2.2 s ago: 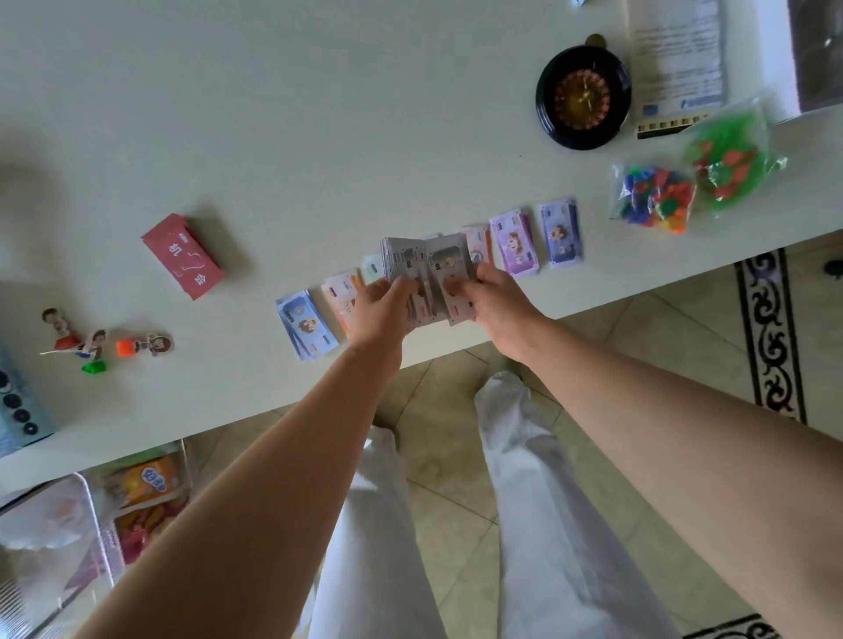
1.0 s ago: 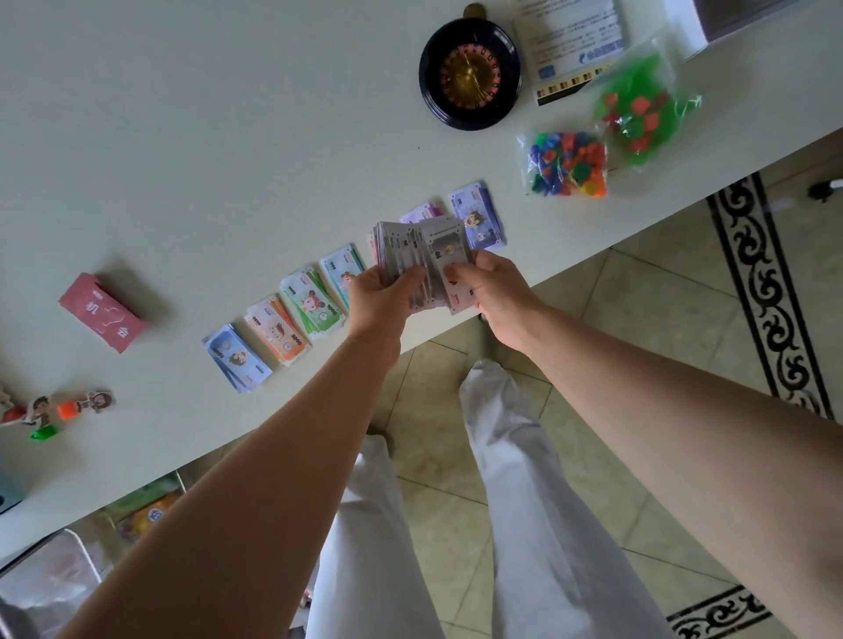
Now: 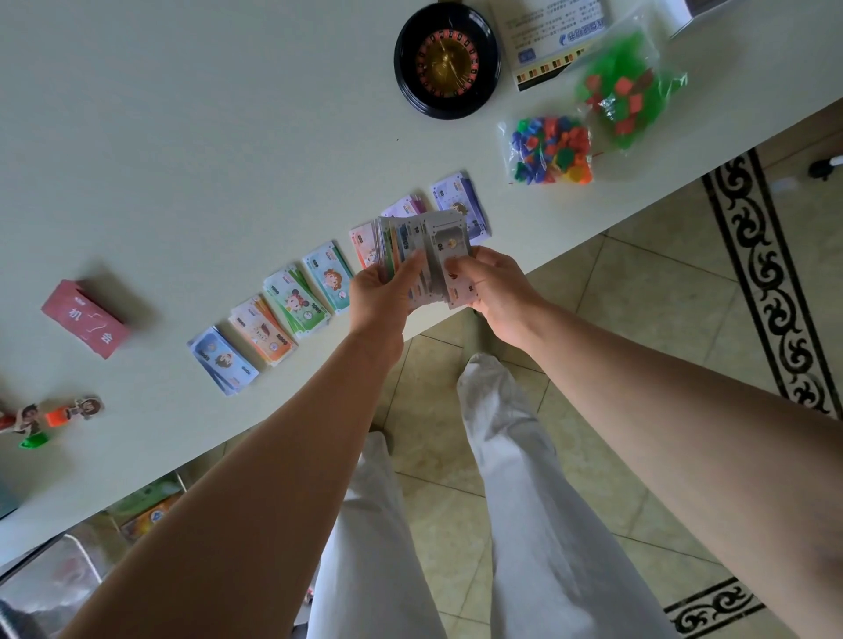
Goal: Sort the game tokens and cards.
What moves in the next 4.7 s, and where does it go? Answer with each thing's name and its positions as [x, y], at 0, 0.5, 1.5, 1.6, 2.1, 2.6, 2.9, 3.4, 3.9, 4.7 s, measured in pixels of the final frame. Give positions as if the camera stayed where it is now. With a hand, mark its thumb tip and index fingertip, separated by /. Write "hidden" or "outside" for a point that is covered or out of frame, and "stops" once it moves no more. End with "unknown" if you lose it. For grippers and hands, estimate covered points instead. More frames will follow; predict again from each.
mixed stack of play money: [400, 257] [420, 249] [469, 167] [476, 164] [485, 157] [494, 159] [477, 149] [458, 158] [448, 182] [384, 243]
stack of gray play money: [452, 257] [462, 252] [549, 142] [554, 139] [518, 183] [522, 185] [515, 175] [498, 183] stops
bag of multicolored tokens: [549, 150] [549, 150] [602, 107] [606, 104] [602, 111] stops
bag of green and red tokens: [623, 86] [623, 86] [660, 63] [665, 60] [658, 64] stops
left hand: [421, 258]/[421, 260] [430, 265]/[444, 246] [481, 197]/[491, 175] [491, 191]/[495, 171] [493, 182]/[504, 157] [501, 184]/[516, 166] [491, 173]/[498, 161] [486, 169]/[482, 178] [470, 179]/[467, 183] [395, 238]/[403, 234]
right hand: [444, 264]/[437, 263] [455, 263]/[448, 254] [562, 146]/[563, 141] [568, 143]/[570, 141] [529, 192]/[538, 181] [534, 188]/[541, 184] [519, 185]/[521, 186] [510, 178]/[512, 187] [519, 184]/[527, 185] [389, 222]/[396, 229]

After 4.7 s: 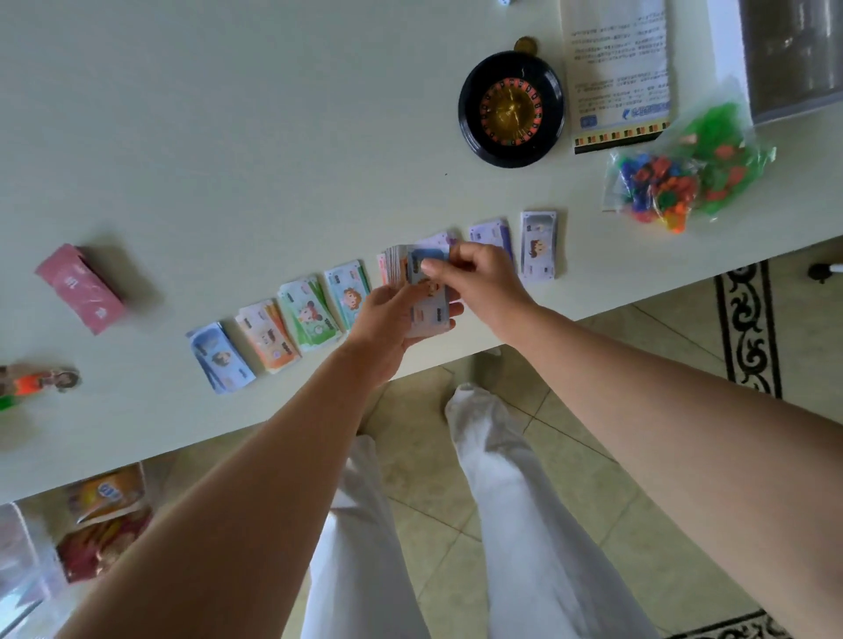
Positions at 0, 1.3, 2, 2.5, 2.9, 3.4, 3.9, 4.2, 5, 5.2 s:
mixed stack of play money: [419, 283] [146, 399] [194, 367] [227, 349] [235, 338] [270, 321] [301, 308] [322, 293] [370, 273] [381, 265]
blue play banknote: [428, 283] [216, 358] stops
orange play banknote: hidden [164, 395] [263, 338] stops
green play banknote: hidden hidden [204, 367] [247, 347] [307, 314] stops
teal play banknote: hidden hidden hidden hidden [256, 335] [328, 314] [355, 299] [353, 297] [347, 291] [347, 291]
red play banknote: hidden hidden hidden hidden hidden [283, 316] [317, 310] [372, 294] [398, 287] [398, 287]
light purple play banknote: hidden hidden hidden hidden hidden hidden hidden [334, 290] [392, 280] [425, 269]
left hand: [431, 281]/[440, 278] [171, 401]/[161, 395] [212, 374]/[210, 363] [242, 354]/[237, 352] [255, 340]/[246, 334] [288, 329]/[286, 319] [320, 317]/[313, 308] [342, 303]/[342, 297] [392, 283]/[384, 273] [395, 274]/[395, 267]
right hand: [426, 262]/[429, 268] [207, 350]/[220, 350] [268, 320]/[272, 335] [253, 337]/[270, 341] [311, 300]/[322, 319] [322, 305]/[339, 313] [344, 279]/[365, 277] [372, 286]/[383, 291] [395, 280]/[407, 287] [423, 269]/[433, 272]

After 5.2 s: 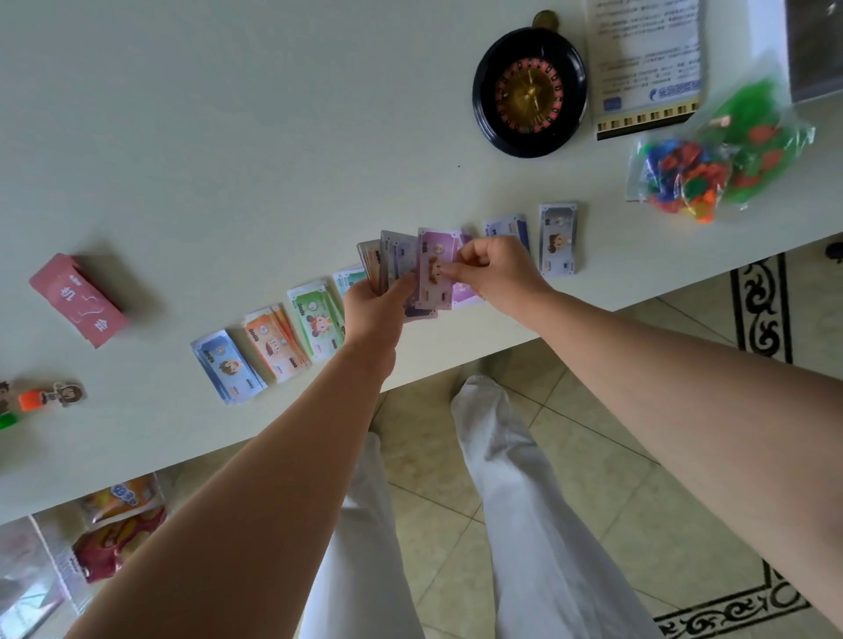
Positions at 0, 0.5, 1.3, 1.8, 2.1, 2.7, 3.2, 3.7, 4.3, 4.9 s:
mixed stack of play money: [394, 269] [408, 266] [466, 244] [497, 237] [501, 239] [431, 270] [212, 388] [163, 415] [192, 399] [221, 378]
light purple play banknote: [439, 269] [460, 269] [456, 263] stops
indigo play banknote: [406, 270] [425, 271] [509, 254] [512, 248] stops
gray play banknote: hidden hidden [481, 248] [545, 239] [555, 240] stops
blue play banknote: hidden hidden hidden [508, 241] [516, 245] [450, 274] [264, 356] [222, 368] [211, 363] [211, 363]
orange play banknote: hidden hidden hidden hidden hidden hidden [223, 384] [174, 410] [237, 375] [270, 344]
green play banknote: hidden hidden hidden hidden hidden hidden hidden hidden [169, 414] [213, 391]
left hand: [409, 277]/[410, 271] [425, 273]/[420, 268] [484, 259]/[481, 248] [507, 254]/[512, 244] [516, 253]/[508, 239] [460, 287]/[457, 275] [237, 394]/[242, 381] [181, 418]/[180, 410] [217, 406]/[213, 398] [245, 381]/[232, 376]
right hand: [437, 269]/[448, 272] [459, 247]/[479, 252] [512, 239]/[533, 252] [547, 238]/[563, 246] [562, 234]/[585, 239] [461, 279]/[468, 281] [280, 363]/[291, 362] [242, 369]/[249, 371] [243, 373]/[257, 375] [250, 364]/[273, 362]

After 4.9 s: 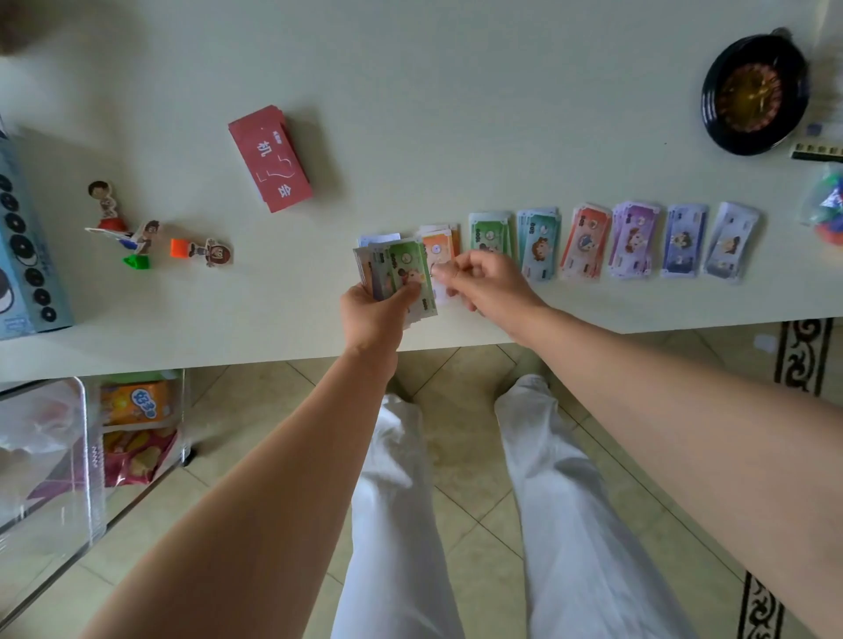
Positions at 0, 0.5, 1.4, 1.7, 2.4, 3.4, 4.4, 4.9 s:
mixed stack of play money: [396, 275] [424, 260] [497, 238] [532, 236] [564, 227] [647, 222] [733, 218] [736, 219]
green play banknote: [412, 278] [483, 250] stops
teal play banknote: hidden [430, 261] [542, 243] [542, 236] stops
red play banknote: hidden hidden [497, 242] [539, 246] [586, 244] hidden [586, 242] [586, 242]
light purple play banknote: hidden hidden hidden hidden [548, 239] [641, 233] stops
indigo play banknote: hidden hidden hidden hidden hidden [625, 241] [663, 241] [681, 241]
left hand: [418, 285]/[409, 277] [433, 276]/[439, 264] [506, 247]/[509, 243] [553, 253]/[546, 246] [571, 248]/[577, 242] [666, 241]/[660, 234] [747, 240]/[747, 233] [736, 232]/[745, 230]
right hand: [434, 268]/[443, 277] [485, 256]/[500, 267] [550, 250]/[566, 262] [562, 247]/[559, 265] [610, 235]/[621, 250] [676, 236]/[670, 250] [744, 238]/[737, 252] [758, 235]/[752, 255]

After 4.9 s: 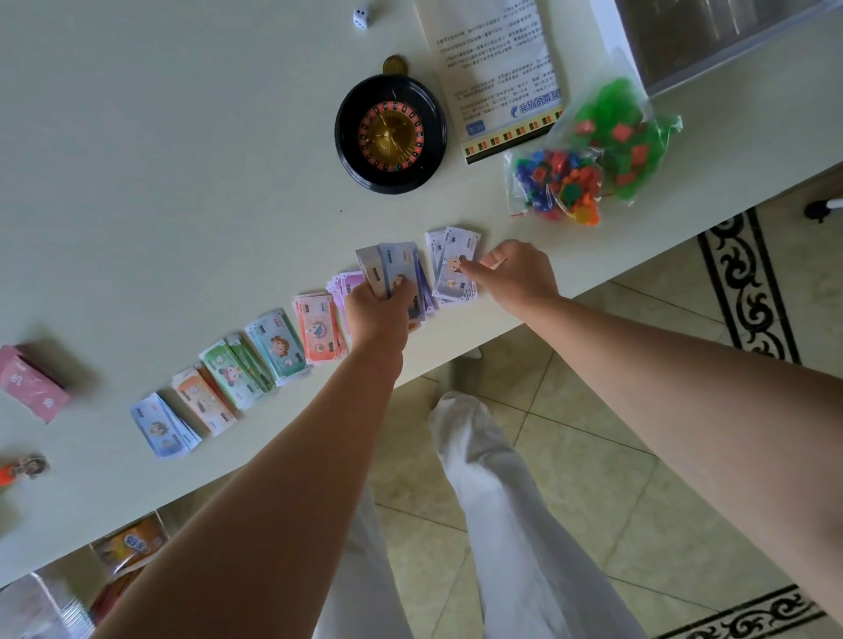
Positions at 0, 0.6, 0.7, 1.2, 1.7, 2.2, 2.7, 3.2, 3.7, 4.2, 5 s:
mixed stack of play money: [393, 274] [280, 332] [242, 354] [100, 474] [105, 481] [124, 465] [153, 443] [163, 423] [187, 404] [198, 390] [237, 344]
blue play banknote: [402, 275] [326, 324] [290, 343] [173, 413] [164, 425] stops
orange play banknote: hidden hidden hidden [104, 472] [119, 479] [184, 419] [196, 403] stops
green play banknote: hidden hidden hidden hidden hidden [126, 471] [161, 449] [214, 389] [219, 376] stops
teal play banknote: hidden hidden hidden hidden hidden hidden hidden [175, 422] [207, 399] [278, 347] [267, 343]
red play banknote: hidden hidden hidden hidden hidden hidden hidden hidden hidden [175, 405] [287, 331]
left hand: [406, 281]/[402, 283] [311, 330]/[308, 339] [276, 353]/[270, 362] [126, 483]/[128, 466] [126, 484]/[117, 475] [142, 475]/[140, 467] [175, 443]/[162, 443] [180, 432]/[180, 422] [207, 401]/[206, 403] [223, 396]/[213, 398] [257, 356]/[265, 347]
right hand: [457, 257]/[484, 264] [336, 319]/[348, 335] [303, 353]/[313, 364] [177, 431]/[199, 430] [164, 432]/[187, 434] [191, 426]/[204, 426] [185, 435]/[206, 429] [219, 395]/[241, 394] [218, 415]/[232, 409] [283, 361]/[294, 361] [308, 340]/[329, 341]

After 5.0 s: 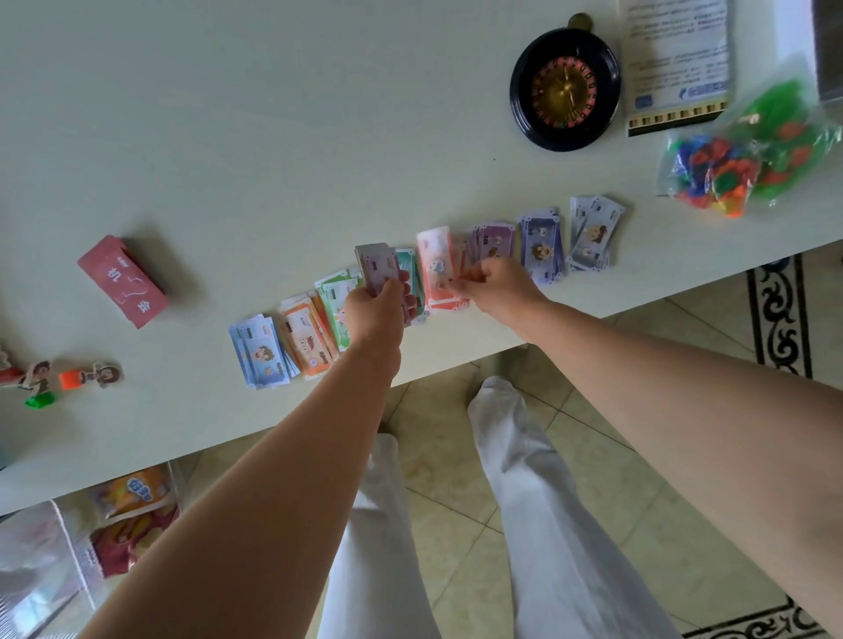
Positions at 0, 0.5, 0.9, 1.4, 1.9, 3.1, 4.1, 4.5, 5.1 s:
mixed stack of play money: [379, 273] [435, 267] [437, 264] [490, 251] [504, 249] [527, 224] [199, 378] [189, 385] [240, 364]
light purple play banknote: [382, 274] [444, 274] [485, 256] [492, 246] stops
indigo play banknote: hidden hidden [436, 271] [490, 264] [531, 248] [546, 238] stops
gray play banknote: hidden hidden hidden hidden [495, 261] [599, 229] stops
blue play banknote: hidden hidden hidden hidden hidden [552, 226] [254, 343] [242, 350] [229, 331]
orange play banknote: hidden hidden hidden hidden hidden hidden [204, 376] [197, 382] [297, 338]
left hand: [395, 290]/[408, 281] [457, 277]/[448, 277] [447, 280]/[456, 277] [507, 265]/[508, 257] [512, 264]/[514, 258] [552, 233]/[541, 235] [217, 378]/[220, 371] [202, 381]/[201, 386] [254, 375]/[258, 366]
right hand: [442, 284]/[455, 290] [450, 296]/[463, 300] [492, 267]/[514, 290] [507, 276]/[525, 288] [549, 250]/[593, 276] [548, 259]/[554, 271] [280, 361]/[285, 357] [255, 360]/[279, 363] [305, 352]/[323, 358]

